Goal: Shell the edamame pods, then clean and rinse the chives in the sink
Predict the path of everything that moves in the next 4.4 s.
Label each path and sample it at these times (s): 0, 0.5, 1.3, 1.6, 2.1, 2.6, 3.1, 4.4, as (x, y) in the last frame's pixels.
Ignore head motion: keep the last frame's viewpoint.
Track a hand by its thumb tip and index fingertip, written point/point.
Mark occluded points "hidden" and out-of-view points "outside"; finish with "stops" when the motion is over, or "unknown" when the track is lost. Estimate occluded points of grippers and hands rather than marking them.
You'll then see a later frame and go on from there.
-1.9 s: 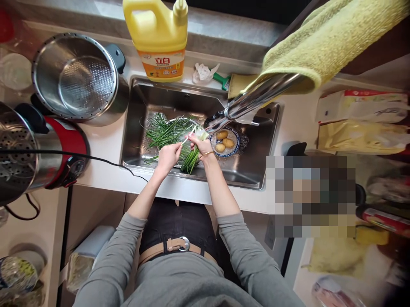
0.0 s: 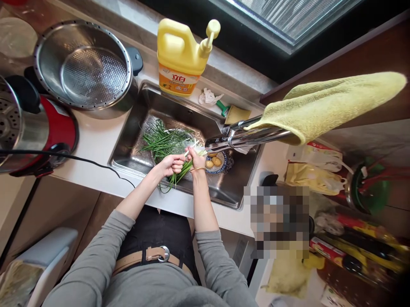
bunch of green chives: (188, 165) (187, 165) (189, 167) (192, 167) (190, 166) (191, 164) (194, 162) (196, 166)
left hand: (185, 158)/(180, 160) (185, 158)/(181, 163) (179, 158)/(176, 160) (172, 158)/(171, 165) (184, 157)/(183, 164) (184, 157)/(182, 164) (193, 152)/(189, 158) (198, 149)/(196, 150)
right hand: (188, 144)/(189, 148) (187, 145)/(189, 150) (191, 149)/(190, 153) (197, 148)/(197, 152) (187, 148)/(187, 150) (195, 143)/(193, 146) (204, 143)/(204, 146) (203, 149)/(203, 150)

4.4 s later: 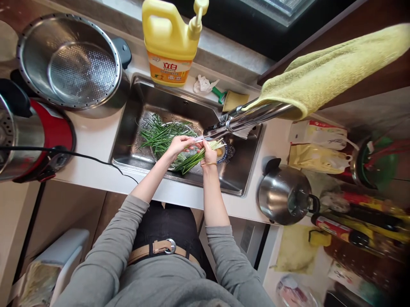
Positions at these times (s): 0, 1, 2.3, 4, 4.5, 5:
bunch of green chives: (197, 157) (190, 155) (195, 156) (201, 151) (219, 154) (183, 143)
left hand: (197, 140)/(195, 141) (191, 149)/(184, 153) (188, 144)/(183, 151) (179, 138)/(178, 142) unknown
right hand: (202, 139)/(202, 140) (197, 131)/(197, 138) (195, 140)/(197, 140) (215, 135)/(213, 136) (245, 141)/(239, 143) (198, 118)/(196, 129)

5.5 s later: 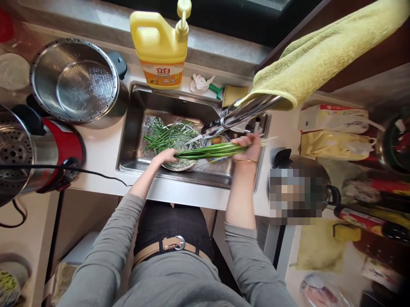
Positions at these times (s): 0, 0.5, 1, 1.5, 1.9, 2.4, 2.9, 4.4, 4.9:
bunch of green chives: (217, 151) (243, 162) (218, 161) (193, 153) (197, 153) (196, 153) (194, 151) hidden (190, 154)
left hand: (177, 161)/(177, 159) (181, 152)/(182, 154) (185, 145)/(185, 145) (191, 145)/(188, 146) (190, 145)/(187, 147) (191, 140)/(190, 145) (192, 136)/(192, 144) (185, 143)/(186, 142) (185, 145)/(185, 149)
right hand: (255, 130)/(251, 138) (255, 142)/(251, 154) (221, 140)/(219, 147) (191, 132)/(192, 139) (194, 135)/(197, 141) (194, 134)/(193, 136) (192, 132)/(193, 134) unknown

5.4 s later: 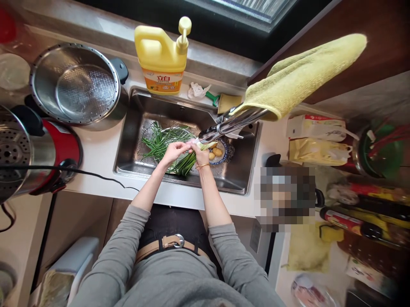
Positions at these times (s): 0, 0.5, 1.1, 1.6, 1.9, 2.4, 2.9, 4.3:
bunch of green chives: (190, 158) (186, 155) (192, 158) (198, 161) (200, 159) (189, 150) (200, 150) (194, 159)
left hand: (192, 146)/(188, 152) (182, 149)/(179, 153) (190, 153)/(190, 155) (189, 138)/(187, 139) (202, 137)/(198, 148) unknown
right hand: (191, 140)/(191, 141) (187, 138)/(185, 138) (185, 157)/(188, 160) (193, 158)/(189, 160) (197, 153)/(193, 156) (192, 126)/(189, 131) (207, 129)/(206, 137) (185, 147)/(188, 148)

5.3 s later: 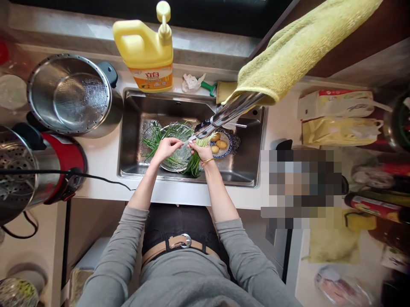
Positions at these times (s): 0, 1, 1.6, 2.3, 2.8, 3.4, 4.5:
bunch of green chives: (196, 156) (197, 156) (191, 156) (198, 150) (241, 158) (202, 154) (198, 151)
left hand: (184, 143)/(184, 147) (180, 147)/(180, 152) (181, 148)/(181, 152) (184, 144)/(185, 146) (181, 162)/(183, 162) (188, 141)/(186, 145) (193, 141)/(191, 142)
right hand: (187, 140)/(191, 142) (191, 138)/(194, 140) (187, 139)/(183, 139) (203, 132)/(204, 133) (243, 141)/(248, 142) (195, 141)/(198, 141) (199, 136)/(202, 137)

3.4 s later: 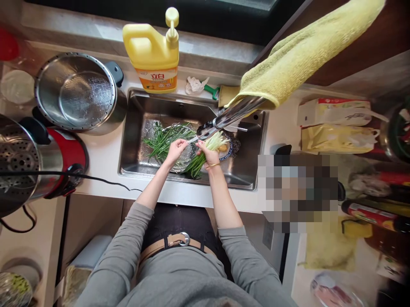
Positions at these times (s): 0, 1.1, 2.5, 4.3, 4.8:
bunch of green chives: (202, 155) (199, 152) hidden (199, 152) (193, 152)
left hand: (190, 142)/(188, 146) (195, 142)/(192, 143) (197, 143)/(197, 147) (191, 144)/(193, 144) (194, 139)/(191, 145)

